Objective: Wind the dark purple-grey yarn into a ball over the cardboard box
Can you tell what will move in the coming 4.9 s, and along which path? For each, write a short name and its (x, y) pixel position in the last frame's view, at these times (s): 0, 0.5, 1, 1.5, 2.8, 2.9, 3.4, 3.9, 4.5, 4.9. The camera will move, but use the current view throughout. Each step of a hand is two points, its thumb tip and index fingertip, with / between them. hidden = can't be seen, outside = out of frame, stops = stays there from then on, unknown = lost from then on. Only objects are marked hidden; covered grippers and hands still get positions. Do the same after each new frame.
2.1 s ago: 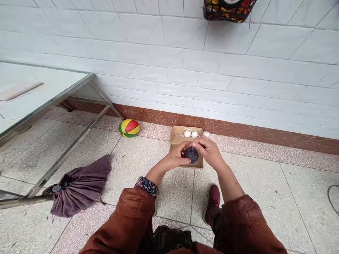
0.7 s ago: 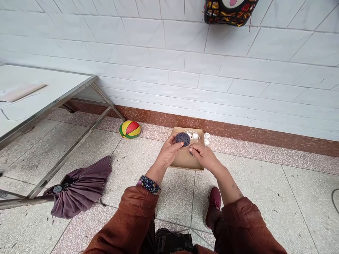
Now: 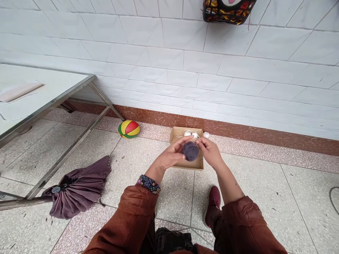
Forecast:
large dark purple-grey yarn ball: (191, 151) (181, 142) (192, 152) (181, 142) (188, 150) (193, 156) (184, 140) (197, 153) (188, 144) (190, 144)
left hand: (187, 158)/(193, 137) (183, 148)/(182, 136) (190, 159)/(195, 142) (184, 146)/(182, 135) (189, 159)/(192, 137) (192, 164)/(197, 139) (186, 144)/(185, 133) (196, 162)/(200, 138) (190, 152)/(191, 135) (191, 150)/(192, 137)
right hand: (197, 142)/(196, 146) (189, 152)/(188, 154) (195, 143)/(194, 147) (184, 160)/(185, 164) (199, 141)/(197, 143) (201, 139)/(199, 142) (189, 151)/(189, 154) (204, 141)/(203, 144) (196, 146)/(195, 149) (196, 148)/(195, 151)

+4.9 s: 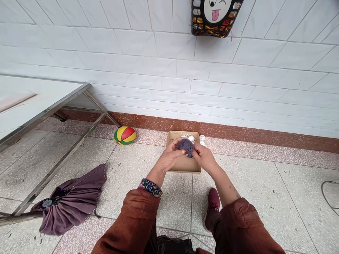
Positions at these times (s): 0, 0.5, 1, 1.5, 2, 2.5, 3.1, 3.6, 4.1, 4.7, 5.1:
large dark purple-grey yarn ball: (185, 147) (187, 147) (185, 144) (188, 152) (180, 141) (192, 156) (182, 146) (185, 149) (183, 145) (186, 148) (177, 142)
left hand: (186, 152)/(187, 139) (189, 156)/(189, 135) (186, 149)/(186, 137) (188, 160)/(192, 138) (183, 145)/(180, 135) (192, 164)/(195, 140) (186, 150)/(184, 139) (185, 155)/(189, 139) (186, 151)/(183, 139) (186, 154)/(187, 141) (180, 145)/(177, 137)
right hand: (191, 150)/(191, 153) (195, 150)/(194, 152) (190, 151)/(189, 154) (196, 144)/(195, 147) (186, 155)/(186, 159) (195, 144)/(193, 148) (186, 155)/(186, 158) (195, 143)/(194, 147) (187, 155)/(186, 158) (193, 146)/(192, 150) (184, 158)/(184, 161)

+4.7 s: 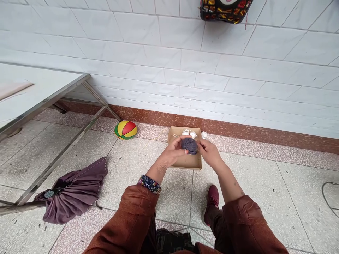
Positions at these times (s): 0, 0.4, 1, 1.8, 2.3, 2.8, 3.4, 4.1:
large dark purple-grey yarn ball: (189, 146) (180, 139) (195, 155) (189, 149) (185, 141) (191, 152) (181, 139) (195, 154)
left hand: (189, 152)/(191, 138) (183, 143)/(180, 134) (195, 163)/(198, 140) (191, 156)/(193, 141) (185, 145)/(186, 136) (192, 160)/(194, 140) (183, 142)/(182, 134) (191, 160)/(197, 138)
right hand: (196, 143)/(195, 147) (187, 156)/(186, 159) (198, 141)/(197, 144) (196, 144)/(194, 146) (192, 148)/(191, 152) (197, 144)/(194, 146) (188, 155)/(186, 159) (198, 143)/(198, 147)

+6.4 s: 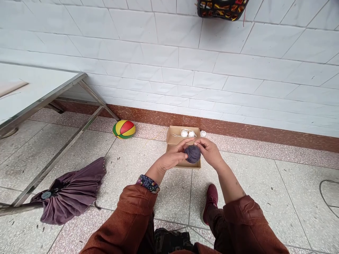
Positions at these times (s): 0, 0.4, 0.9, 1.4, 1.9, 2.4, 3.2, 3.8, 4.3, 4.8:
large dark purple-grey yarn ball: (192, 154) (181, 141) (193, 157) (180, 141) (192, 156) (186, 144) (192, 153) (182, 141) (190, 152) (179, 139)
left hand: (189, 156)/(195, 140) (180, 141)/(182, 137) (193, 159)/(198, 145) (180, 140)/(181, 135) (193, 155)/(197, 144) (184, 145)/(187, 135) (189, 159)/(195, 141) (185, 147)/(182, 135) (187, 156)/(193, 139) (182, 142)/(178, 134)
right hand: (195, 143)/(195, 147) (191, 149)/(190, 152) (194, 145)/(194, 149) (191, 149)/(190, 152) (197, 142)/(197, 146) (194, 146)/(193, 150) (196, 143)/(196, 148) (187, 156)/(188, 161) (195, 144)/(194, 148) (185, 160)/(187, 166)

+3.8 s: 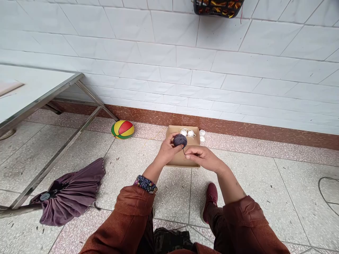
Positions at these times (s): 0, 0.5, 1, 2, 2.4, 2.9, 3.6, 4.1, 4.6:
large dark purple-grey yarn ball: (180, 141) (188, 152) (178, 139) (177, 139) (180, 142) (182, 145) (187, 151) (183, 143) (182, 144)
left hand: (184, 146)/(181, 135) (185, 156)/(192, 139) (180, 141)/(177, 133) (176, 141)/(179, 132) (183, 145)/(181, 135) (179, 148)/(184, 135) (187, 157)/(190, 140) (182, 147)/(184, 136) (185, 149)/(184, 137)
right hand: (185, 156)/(187, 161) (193, 143)/(193, 148) (183, 160)/(186, 166) (189, 149)/(188, 154) (185, 156)/(184, 162) (193, 145)/(192, 149) (199, 140)/(196, 143) (190, 146)/(190, 150) (185, 156)/(185, 161)

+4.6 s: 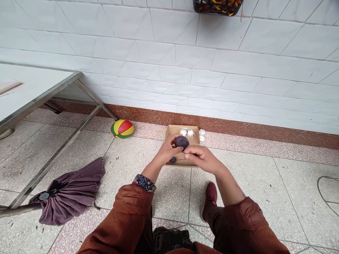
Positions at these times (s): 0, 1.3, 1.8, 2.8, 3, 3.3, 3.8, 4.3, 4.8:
large dark purple-grey yarn ball: (182, 143) (191, 156) (175, 136) (185, 138) (186, 135) (188, 152) (172, 162) (173, 178) (171, 239)
left hand: (184, 149)/(184, 136) (189, 163)/(193, 139) (176, 140)/(176, 131) (184, 141)/(187, 130) (186, 139)/(187, 129) (188, 156)/(192, 144) (171, 168)/(178, 152) (175, 186)/(173, 168) outside/(177, 203)

